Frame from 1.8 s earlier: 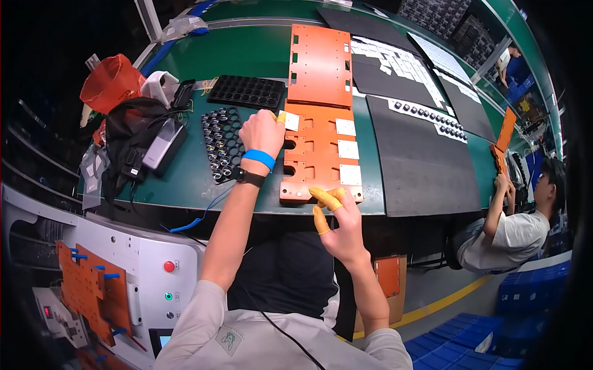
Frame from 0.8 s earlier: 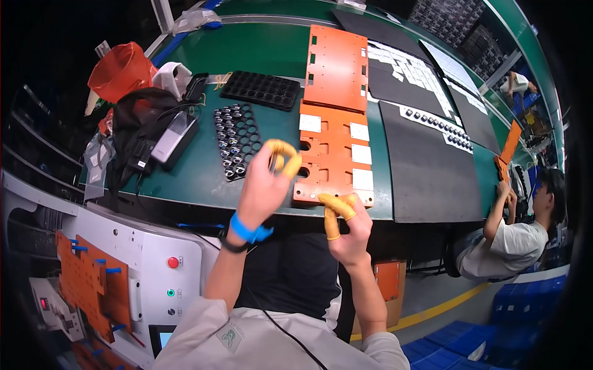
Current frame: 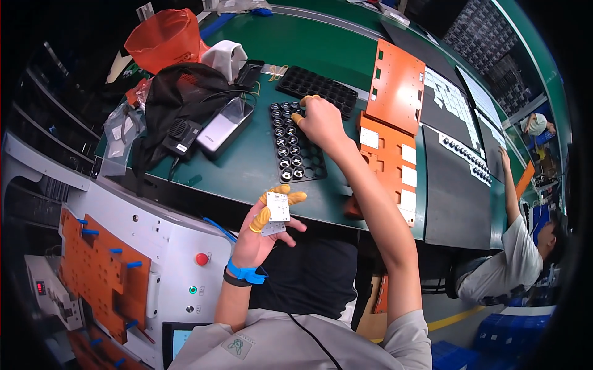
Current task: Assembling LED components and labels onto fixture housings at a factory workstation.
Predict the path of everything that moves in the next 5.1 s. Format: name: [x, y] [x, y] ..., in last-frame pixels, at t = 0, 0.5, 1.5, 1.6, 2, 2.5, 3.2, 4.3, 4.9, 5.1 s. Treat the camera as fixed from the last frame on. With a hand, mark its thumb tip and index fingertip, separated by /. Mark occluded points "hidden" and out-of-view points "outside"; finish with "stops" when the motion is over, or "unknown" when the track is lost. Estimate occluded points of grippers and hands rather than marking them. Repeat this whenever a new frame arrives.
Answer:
white square LED board: [278, 206] [266, 205] [298, 213] [302, 215] [308, 217] [320, 219] [354, 215] [363, 161] [369, 161] [369, 161]
white square LED board: [272, 227] [262, 224] [268, 230] [271, 232] [281, 235] [292, 233] [321, 226] hidden hidden [315, 226]
small round black lens: hidden hidden [310, 203] [311, 206] [317, 209] [323, 211] [358, 210] hidden hidden hidden
left hand: [264, 210]/[284, 186] [246, 210]/[270, 182] [309, 232]/[285, 189] [309, 229]/[293, 195] [311, 230]/[301, 199] [325, 235]/[308, 198] [352, 228]/[342, 195] [356, 160]/[345, 158] [366, 193]/[359, 165] [314, 213]/[341, 199]
right hand: [297, 114]/[306, 110] [302, 117]/[311, 112] [306, 210]/[307, 197] [308, 210]/[310, 199] [316, 216]/[317, 202] [323, 220]/[329, 207] [351, 223]/[367, 203] [384, 233]/[389, 214] [370, 223]/[373, 200] [332, 134]/[335, 125]

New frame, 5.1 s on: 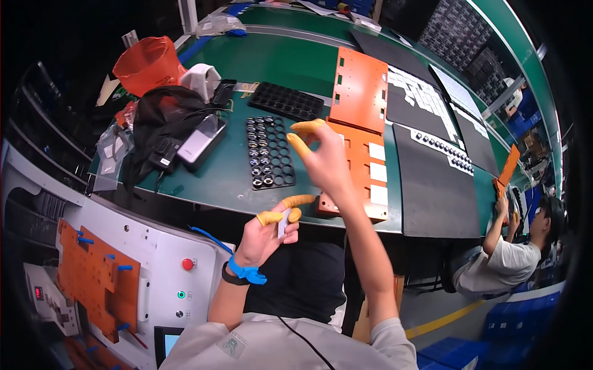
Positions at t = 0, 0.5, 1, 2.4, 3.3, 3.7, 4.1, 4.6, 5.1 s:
white square LED board: [284, 223] [273, 243] [245, 213] [277, 225] [316, 229] [319, 219] [347, 224] [319, 184] [332, 186]
small round black lens: hidden hidden [270, 162] [286, 223] [321, 229] [325, 222] hidden hidden hidden
left hand: [280, 209]/[308, 197] [259, 224]/[287, 212] [233, 223]/[250, 189] [289, 240]/[279, 204] [322, 247]/[317, 210] [326, 234]/[316, 201] [332, 222]/[333, 211] [314, 180]/[302, 185] [327, 183]/[313, 192]
right hand: [293, 138]/[296, 130] [272, 123]/[273, 114] [266, 174]/[267, 158] [289, 234]/[296, 218] [322, 240]/[331, 227] [329, 240]/[335, 217] [333, 227]/[345, 208] [328, 233]/[339, 209] [334, 222]/[340, 201]

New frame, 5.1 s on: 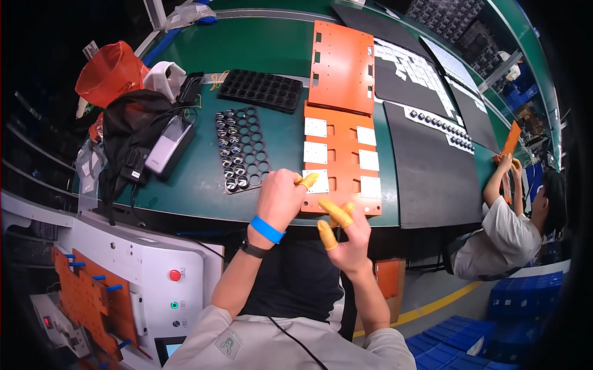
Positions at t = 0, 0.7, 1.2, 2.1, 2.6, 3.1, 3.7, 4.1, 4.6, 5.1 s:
orange hinged fixture: [341, 125] [341, 125] [345, 123] [340, 158] [345, 154] [325, 165] [66, 310] [72, 306] stops
left hand: [310, 177]/[295, 188] [302, 185]/[297, 189] [301, 180]/[300, 184] [298, 184]/[293, 193] [324, 197]/[315, 200] [287, 278]/[269, 243] [117, 351]/[105, 351] [107, 343]/[105, 344] [109, 342]/[107, 346] [106, 344]/[97, 339]
right hand: [319, 224]/[324, 202] [322, 178]/[308, 158] [359, 92]/[369, 79] [361, 208]/[372, 175] [385, 175]/[377, 168] [396, 201]/[390, 173] [73, 281]/[73, 274] [73, 275]/[76, 267] [101, 289]/[90, 286] [205, 318]/[182, 310]

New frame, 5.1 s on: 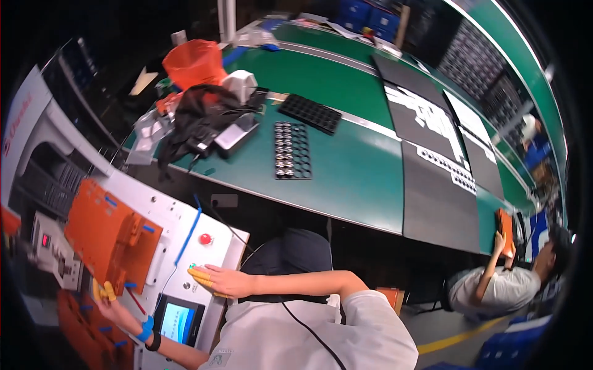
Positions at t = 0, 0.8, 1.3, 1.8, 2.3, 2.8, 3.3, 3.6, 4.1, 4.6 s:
orange hinged fixture: [85, 333] [85, 333] [85, 338] [81, 334] [103, 313] [155, 268] [254, 189] [347, 194] [367, 172] [377, 174]
orange hinged fixture: [505, 232] [505, 232] [505, 232] [505, 232] [505, 232] [449, 217] stops
left hand: [104, 284]/[95, 279] [115, 369]/[120, 353] [106, 368]/[109, 360] [80, 336]/[85, 329] [70, 293]/[73, 275] [113, 354]/[92, 311] [190, 273]/[194, 241] [318, 209]/[323, 188] [367, 192]/[369, 190] [368, 204]/[377, 205]
right hand: [216, 291]/[197, 277] [207, 284]/[196, 264] [215, 282]/[204, 264] [247, 277]/[236, 259] [437, 247]/[436, 239] [447, 225]/[444, 220] [446, 225]/[442, 218] [443, 227]/[440, 221] stops

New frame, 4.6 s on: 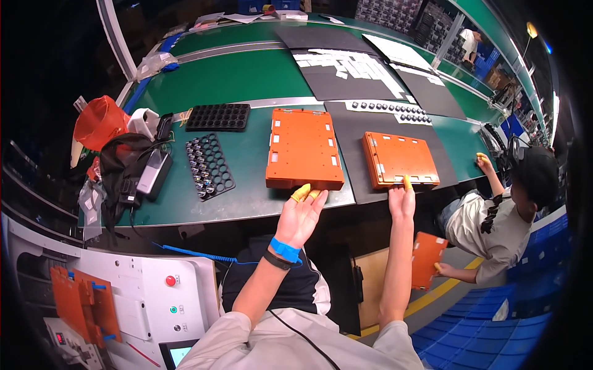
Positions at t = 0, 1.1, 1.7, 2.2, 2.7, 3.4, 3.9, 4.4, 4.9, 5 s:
orange hinged fixture: [400, 160] [399, 165] [218, 227] outside outside outside outside outside stops
left hand: [300, 187]/[310, 184] [292, 218]/[307, 205] [176, 275]/[179, 245] outside unknown
right hand: [406, 175]/[401, 169] [410, 186]/[409, 178] [259, 287]/[262, 243] [148, 318]/[150, 316] outside outside outside outside outside [121, 369]/[117, 367]

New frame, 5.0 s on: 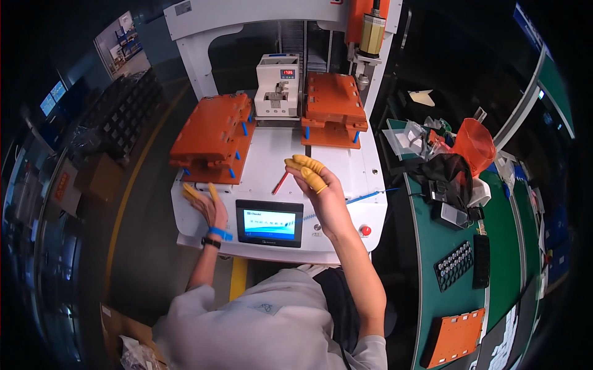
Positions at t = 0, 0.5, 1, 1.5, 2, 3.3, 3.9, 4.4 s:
orange hinged fixture: [455, 338] [455, 338] [455, 338] [455, 338] [455, 338] [462, 326] stops
left hand: [209, 188]/[183, 189] [226, 219]/[207, 216] [225, 222]/[207, 217] [276, 220]/[257, 201] [414, 321]/[435, 306] [417, 331]/[428, 308] stops
right hand: [301, 169]/[293, 158] [325, 180]/[308, 173] [335, 183]/[317, 178] [350, 193]/[332, 187] [433, 324]/[453, 320] [493, 327]/[491, 329] [461, 346]/[455, 353] [458, 351]/[455, 351]

